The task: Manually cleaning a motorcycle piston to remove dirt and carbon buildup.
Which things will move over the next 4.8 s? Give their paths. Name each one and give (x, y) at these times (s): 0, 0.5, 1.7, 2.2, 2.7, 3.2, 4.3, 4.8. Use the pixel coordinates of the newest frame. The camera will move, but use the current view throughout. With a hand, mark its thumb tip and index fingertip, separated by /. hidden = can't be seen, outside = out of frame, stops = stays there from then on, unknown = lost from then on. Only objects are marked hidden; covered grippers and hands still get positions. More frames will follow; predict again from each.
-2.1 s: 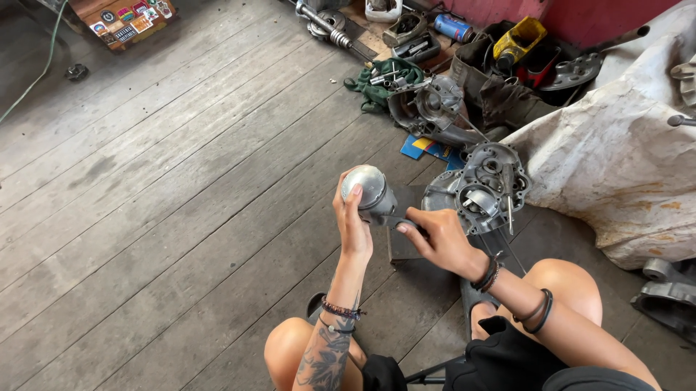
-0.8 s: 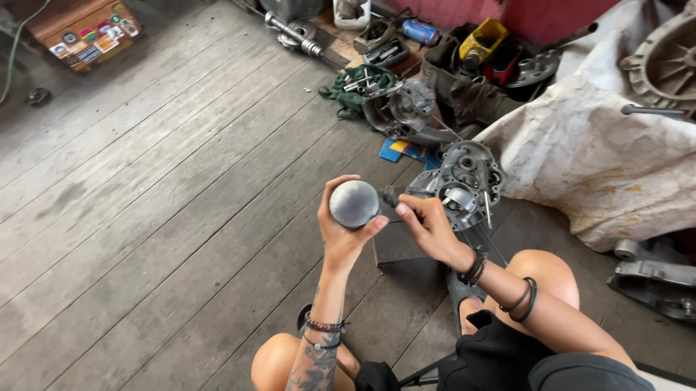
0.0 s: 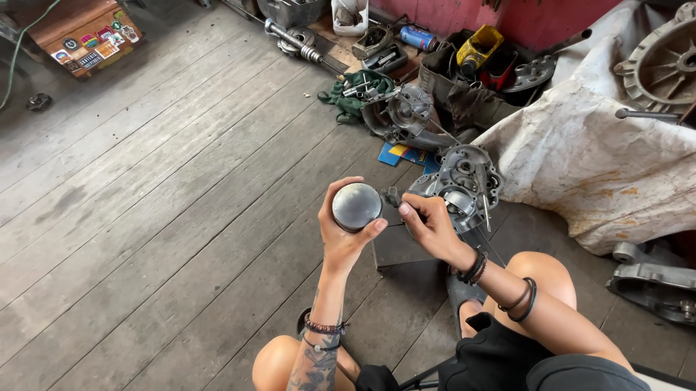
small black wire brush: (401, 203) (392, 217) (391, 235) (397, 210) (396, 209) (399, 215) (393, 230) (392, 224)
left hand: (391, 221)/(362, 181) (383, 213)/(365, 183) (381, 212)/(370, 195) (380, 214)/(370, 196) (378, 216)/(372, 196) (378, 216)/(374, 197) (378, 216)/(367, 195) (376, 220)/(367, 196)
right hand: (402, 200)/(416, 224) (392, 214)/(410, 231) (391, 233)/(405, 240) (396, 215)/(408, 229) (394, 216)/(408, 228) (394, 220)/(409, 232) (391, 232)/(403, 243) (392, 226)/(401, 240)

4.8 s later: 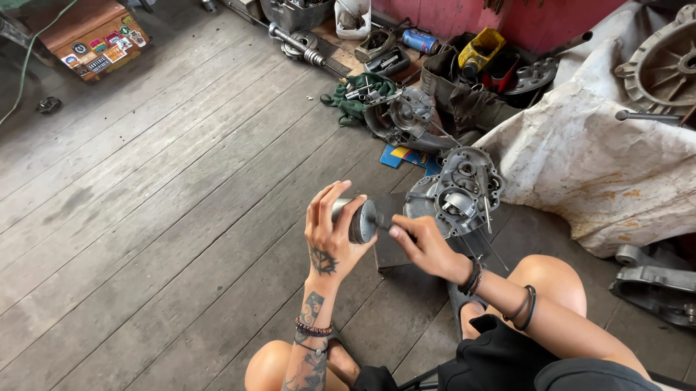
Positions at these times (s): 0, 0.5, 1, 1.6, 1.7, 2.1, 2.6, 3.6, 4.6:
silver motorcycle piston: (358, 218) (362, 220) (359, 222) (354, 222) (355, 221) (357, 219) (355, 218) (361, 220) (373, 222)
left hand: (374, 222)/(365, 199) (380, 222)/(369, 201) (380, 223)/(366, 200) (378, 226)/(358, 198) (379, 224)/(359, 199) (380, 225)/(357, 197) (377, 224)/(353, 195) (379, 225)/(360, 197) (401, 243)/(371, 199)

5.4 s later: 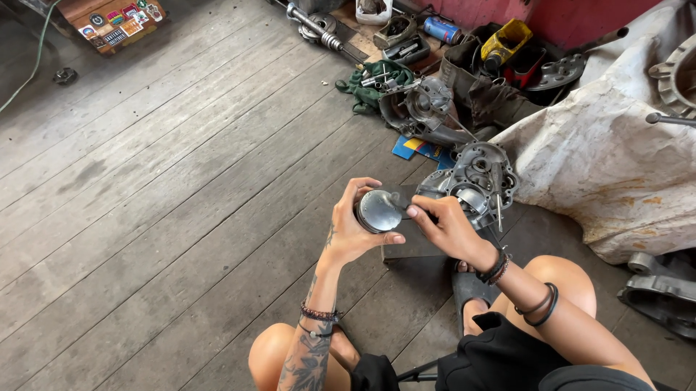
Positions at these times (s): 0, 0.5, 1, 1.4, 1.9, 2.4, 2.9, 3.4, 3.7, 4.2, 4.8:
silver motorcycle piston: (377, 211) (378, 208) (369, 204) (365, 201) (366, 203) (371, 205) (374, 208) (375, 209) (380, 212) stops
small black wire brush: (411, 205) (414, 201) (404, 220) (403, 216) (404, 212) (405, 220) (411, 215) (412, 211) (419, 195) (411, 218) (412, 211)
left hand: (405, 241)/(377, 186) (406, 240)/(386, 187) (381, 216)/(369, 181) (376, 211)/(362, 180) (378, 208)/(364, 180) (377, 204)/(372, 179) (374, 201)/(378, 183) (375, 198)/(377, 184) (380, 203)/(382, 187) stops
right hand: (408, 209)/(418, 226) (412, 204)/(425, 222) (402, 219)/(414, 231) (402, 217)/(418, 230) (402, 217)/(414, 229) (400, 226)/(408, 221) (405, 221)/(414, 216) (406, 216)/(416, 215) (410, 199)/(417, 208) (406, 221)/(415, 227) (407, 214)/(419, 222)

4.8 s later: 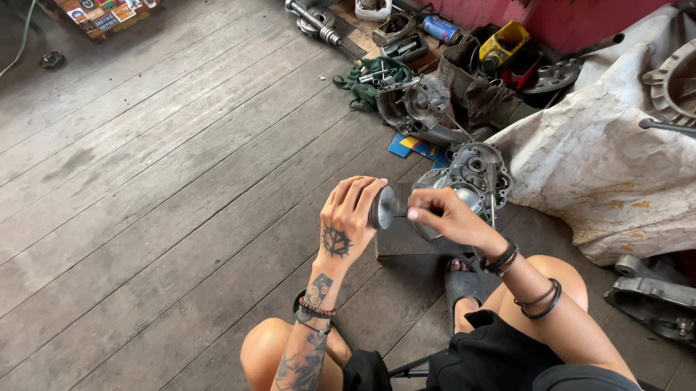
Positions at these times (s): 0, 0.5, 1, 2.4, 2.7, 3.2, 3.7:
small black wire brush: (411, 209) (415, 197) (416, 206) (415, 206) (416, 195) stops
right hand: (406, 211)/(418, 220) (411, 203)/(420, 213) (410, 212)/(416, 220) (408, 211)/(426, 233) (411, 199)/(429, 222) stops

